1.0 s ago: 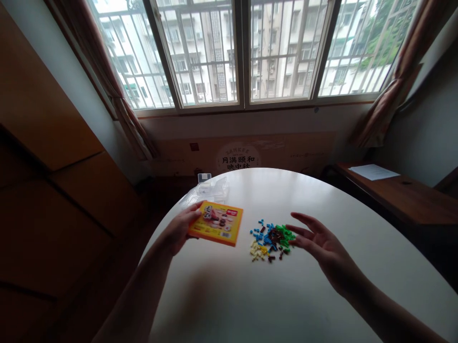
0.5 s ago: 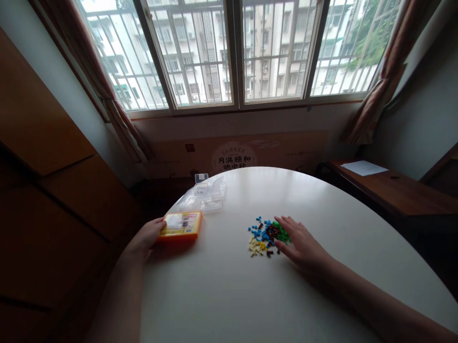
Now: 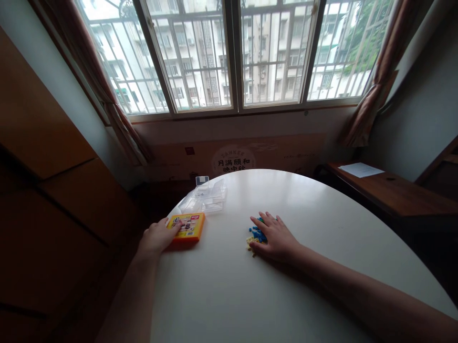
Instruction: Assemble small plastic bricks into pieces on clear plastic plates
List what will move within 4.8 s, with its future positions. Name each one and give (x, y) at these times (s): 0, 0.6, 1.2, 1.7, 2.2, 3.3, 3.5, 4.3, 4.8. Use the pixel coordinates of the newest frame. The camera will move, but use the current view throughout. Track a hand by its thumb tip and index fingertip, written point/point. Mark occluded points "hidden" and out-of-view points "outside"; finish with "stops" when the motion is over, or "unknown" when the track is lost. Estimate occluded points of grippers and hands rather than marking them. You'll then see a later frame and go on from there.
pile of small colorful bricks: (258, 236) (260, 235) (277, 236) (279, 237) (273, 236) (276, 237) (276, 237) (268, 241) (274, 243)
right hand: (251, 245)/(251, 219) (266, 227)/(255, 217) (297, 227)/(287, 217) (293, 236)/(283, 231) (289, 234)/(282, 233) (290, 225)/(286, 226) (286, 235)/(279, 227) (288, 241)/(280, 232) (293, 228)/(285, 224)

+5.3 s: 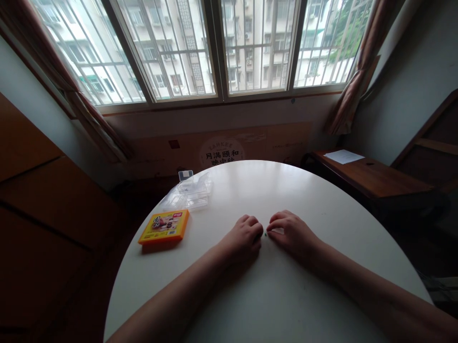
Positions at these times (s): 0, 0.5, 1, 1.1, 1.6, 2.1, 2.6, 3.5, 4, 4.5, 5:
pile of small colorful bricks: hidden hidden hidden hidden (248, 236) (247, 238) hidden hidden (165, 263) (176, 258) (173, 249)
left hand: (260, 242)/(262, 240) (258, 236)/(262, 235) (264, 243)/(268, 239) (262, 240)/(265, 240) (246, 212)/(251, 213) (162, 222)/(165, 220) (114, 261)/(113, 253) (146, 235)/(151, 231) (151, 273)/(147, 253) (188, 256)/(174, 240) (181, 245)/(177, 243)
right hand: (271, 231)/(267, 233) (272, 227)/(268, 228) (279, 218)/(275, 218) (279, 219)/(274, 219) (274, 225)/(268, 212) (254, 259)/(241, 223) (232, 263)/(222, 250) (151, 286)/(144, 285) (182, 268)/(181, 268) (246, 252)/(244, 257) (249, 246)/(247, 251)

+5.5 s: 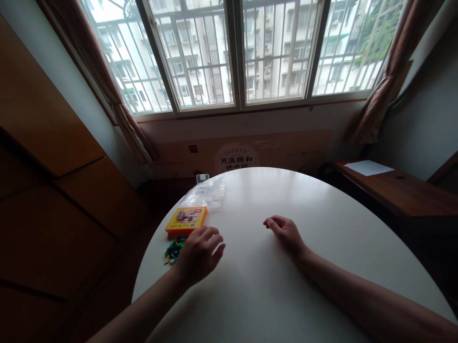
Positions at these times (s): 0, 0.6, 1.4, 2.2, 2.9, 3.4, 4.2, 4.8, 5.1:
left hand: (222, 244)/(220, 244) (256, 237)/(251, 241) (250, 224)/(241, 238) (246, 232)/(239, 236) (241, 232)/(246, 230) (241, 240)/(243, 237) (245, 240)/(250, 242) (255, 247)/(258, 252) (253, 251)/(260, 254)
right hand: (267, 220)/(263, 228) (267, 220)/(275, 230) (272, 216)/(277, 235) (276, 221)/(287, 225) (279, 234)/(287, 229) (284, 234)/(280, 229) (282, 224)/(277, 222) stops

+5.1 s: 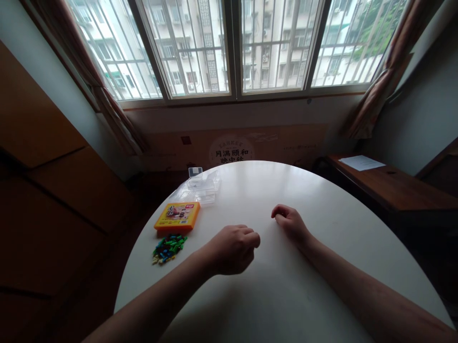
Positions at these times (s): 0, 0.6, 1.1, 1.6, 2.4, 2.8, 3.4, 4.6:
pile of small colorful bricks: (168, 249) (168, 249) (169, 248) (172, 248) (204, 251) (225, 256) (226, 254) (258, 277)
left hand: (248, 250)/(255, 253) (154, 232)/(164, 234) (161, 230)/(171, 232) (167, 227)/(179, 232) (201, 227)/(211, 235) (224, 230)/(234, 238) (232, 250)/(235, 229) (247, 302)/(258, 248)

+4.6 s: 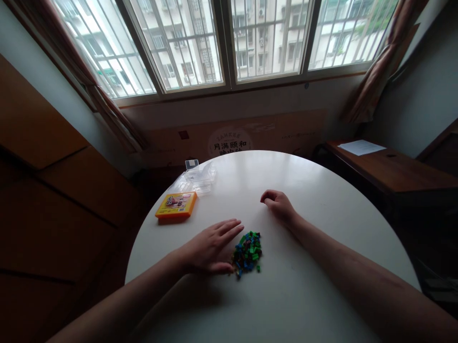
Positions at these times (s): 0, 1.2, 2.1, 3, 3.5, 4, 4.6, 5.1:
small clear hinged box: (192, 167) (192, 167) (192, 167) (192, 167) (192, 167) (193, 163) (180, 137) (250, 185)
left hand: (234, 273)/(246, 229) (241, 237)/(225, 236) (238, 248)/(223, 245) (231, 210)/(221, 219) (185, 155)/(185, 157) (197, 159)/(196, 155) (176, 132)/(175, 132) (246, 178)/(247, 178)
right hand: (266, 202)/(261, 203) (262, 224)/(253, 228) (258, 249)/(257, 255) (264, 200)/(263, 199) (266, 195)/(264, 195) (268, 192)/(267, 193) (267, 191)/(266, 193) (269, 192)/(268, 182)

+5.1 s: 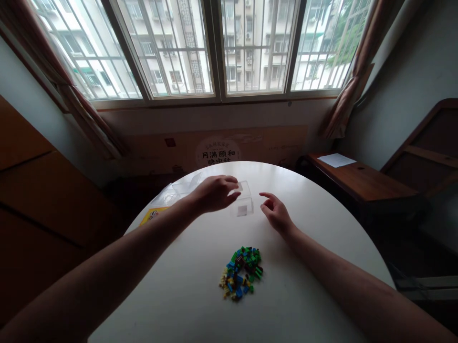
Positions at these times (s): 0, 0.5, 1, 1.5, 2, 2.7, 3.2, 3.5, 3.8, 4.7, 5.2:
small clear hinged box: (243, 200) (246, 227) (240, 224) stops
tiny yellow brick: hidden hidden hidden hidden hidden hidden (248, 279) (248, 280) (248, 282) (238, 236) (238, 235)
left hand: (239, 193)/(240, 193) (243, 212)/(243, 217) (226, 217)/(228, 220) (225, 276)/(228, 280) (231, 274)/(244, 278) (229, 284)/(235, 287) (233, 286)/(242, 287) (235, 284)/(243, 290) (236, 280)/(243, 286) (239, 239)/(236, 233) (238, 238)/(236, 231)
right hand: (261, 206)/(259, 195) (263, 206)/(259, 198) (264, 209)/(263, 194) (251, 238)/(247, 235) (256, 263)/(255, 268) (258, 279)/(246, 290) (265, 271)/(250, 285) (267, 279)/(248, 294) (269, 277)/(257, 293) (242, 242)/(238, 238) (242, 237)/(237, 233)

